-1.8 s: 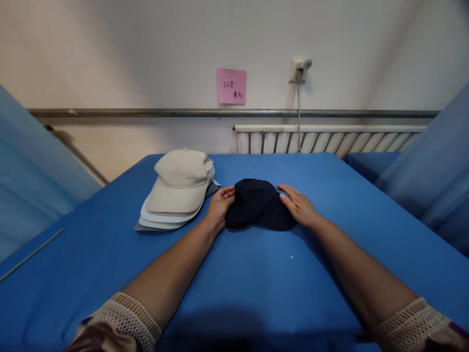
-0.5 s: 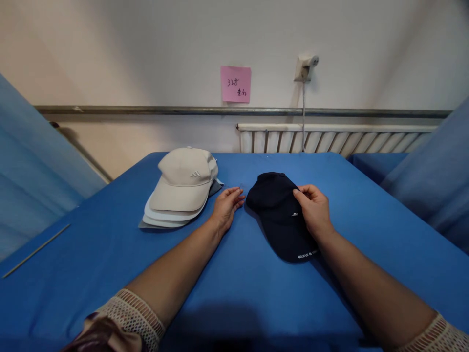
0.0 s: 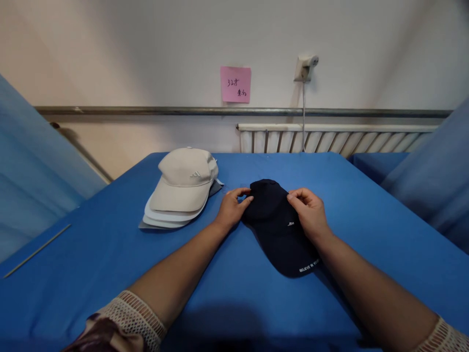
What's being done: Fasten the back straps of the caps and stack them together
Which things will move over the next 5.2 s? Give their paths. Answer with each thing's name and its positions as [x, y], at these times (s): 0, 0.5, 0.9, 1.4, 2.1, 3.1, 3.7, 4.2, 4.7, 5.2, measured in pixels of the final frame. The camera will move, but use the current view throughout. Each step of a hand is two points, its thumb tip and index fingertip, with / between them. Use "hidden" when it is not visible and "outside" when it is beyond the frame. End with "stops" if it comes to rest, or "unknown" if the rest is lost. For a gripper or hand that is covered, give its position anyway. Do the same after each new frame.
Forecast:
navy baseball cap: [277, 222] [277, 221] [276, 221] [279, 225] [277, 219] [252, 226] [262, 227] [270, 226] [274, 224] [278, 222]
left hand: [251, 198]/[252, 193] [252, 200]/[255, 193] [253, 203]/[252, 195] [256, 211]/[258, 209] [254, 197]/[249, 189] [243, 188]/[236, 188] [247, 190]/[242, 191] [249, 191]/[244, 193] stops
right hand: [288, 196]/[291, 200] [288, 195]/[291, 199] [288, 195]/[291, 200] [285, 197]/[287, 202] [293, 191]/[290, 196] [275, 205]/[280, 205] [288, 190]/[292, 199] [293, 187]/[294, 194] [299, 183]/[298, 190] [297, 186]/[298, 191]

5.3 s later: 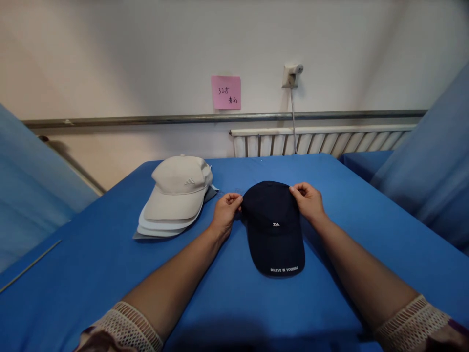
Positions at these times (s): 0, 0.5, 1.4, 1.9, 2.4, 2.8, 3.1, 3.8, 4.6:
navy baseball cap: [273, 224] [271, 223] [287, 184] [324, 155] [327, 164] stops
beige baseball cap: [178, 187] [178, 187] [178, 187] [178, 187] [178, 187] [178, 187] [178, 189] [241, 190] [251, 210]
left hand: [244, 197]/[240, 199] [243, 198]/[239, 199] [240, 200]/[236, 201] [244, 202]/[241, 204] [246, 207]/[244, 209] [220, 196]/[220, 192] [176, 195]/[153, 193] [223, 212]/[224, 199] [225, 184]/[222, 180]
right hand: [290, 187]/[292, 191] [310, 263]/[305, 276] [314, 206]/[320, 208] [343, 166]/[339, 167] [340, 183]/[342, 181] [265, 218]/[267, 209] [255, 226]/[253, 220] [266, 213]/[266, 206] [293, 183]/[280, 190]

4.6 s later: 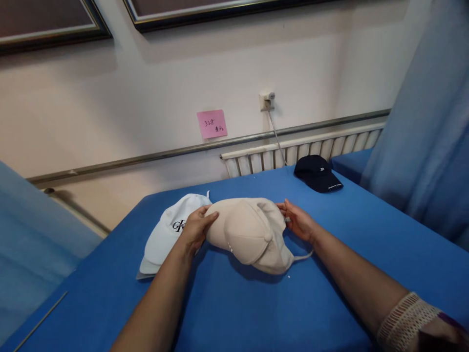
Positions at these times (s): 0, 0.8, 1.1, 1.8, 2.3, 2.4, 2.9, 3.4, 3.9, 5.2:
beige baseball cap: [249, 233] [268, 214] [252, 209] [250, 212] [251, 210] stops
left hand: [219, 213]/[218, 208] [253, 218]/[255, 216] [234, 204]/[228, 201] [261, 252]/[267, 244] [265, 257]/[266, 248] [264, 255]/[263, 252] [256, 268]/[261, 252] [250, 252]/[259, 247] [254, 275]/[260, 256] [241, 256]/[246, 258]
right hand: [283, 201]/[273, 209] [291, 202]/[293, 205] [279, 215]/[284, 216] [267, 235]/[268, 231] [269, 226]/[273, 228] [269, 224]/[274, 226] [273, 215]/[279, 218] [270, 219]/[277, 223] [270, 219]/[277, 223] [271, 224]/[275, 227]

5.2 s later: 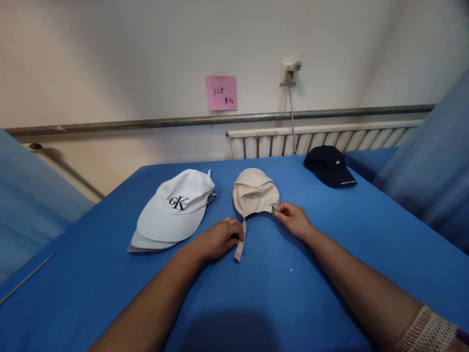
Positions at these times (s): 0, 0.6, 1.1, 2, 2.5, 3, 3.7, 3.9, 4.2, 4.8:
left hand: [239, 241]/[244, 244] [229, 206]/[229, 210] [257, 220]/[256, 220] stops

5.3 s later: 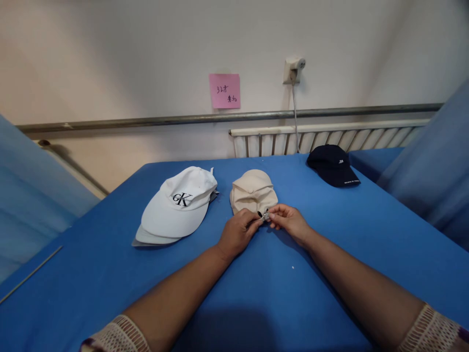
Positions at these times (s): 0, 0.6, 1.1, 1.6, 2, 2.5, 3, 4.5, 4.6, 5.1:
left hand: [261, 222]/[262, 222] [259, 220]/[261, 220] [260, 220]/[263, 220] [259, 220]/[263, 219] [259, 220]/[263, 220] [259, 220]/[261, 219] [261, 221]/[262, 218] [260, 223]/[261, 216] [259, 222]/[260, 217] [265, 228]/[266, 213]

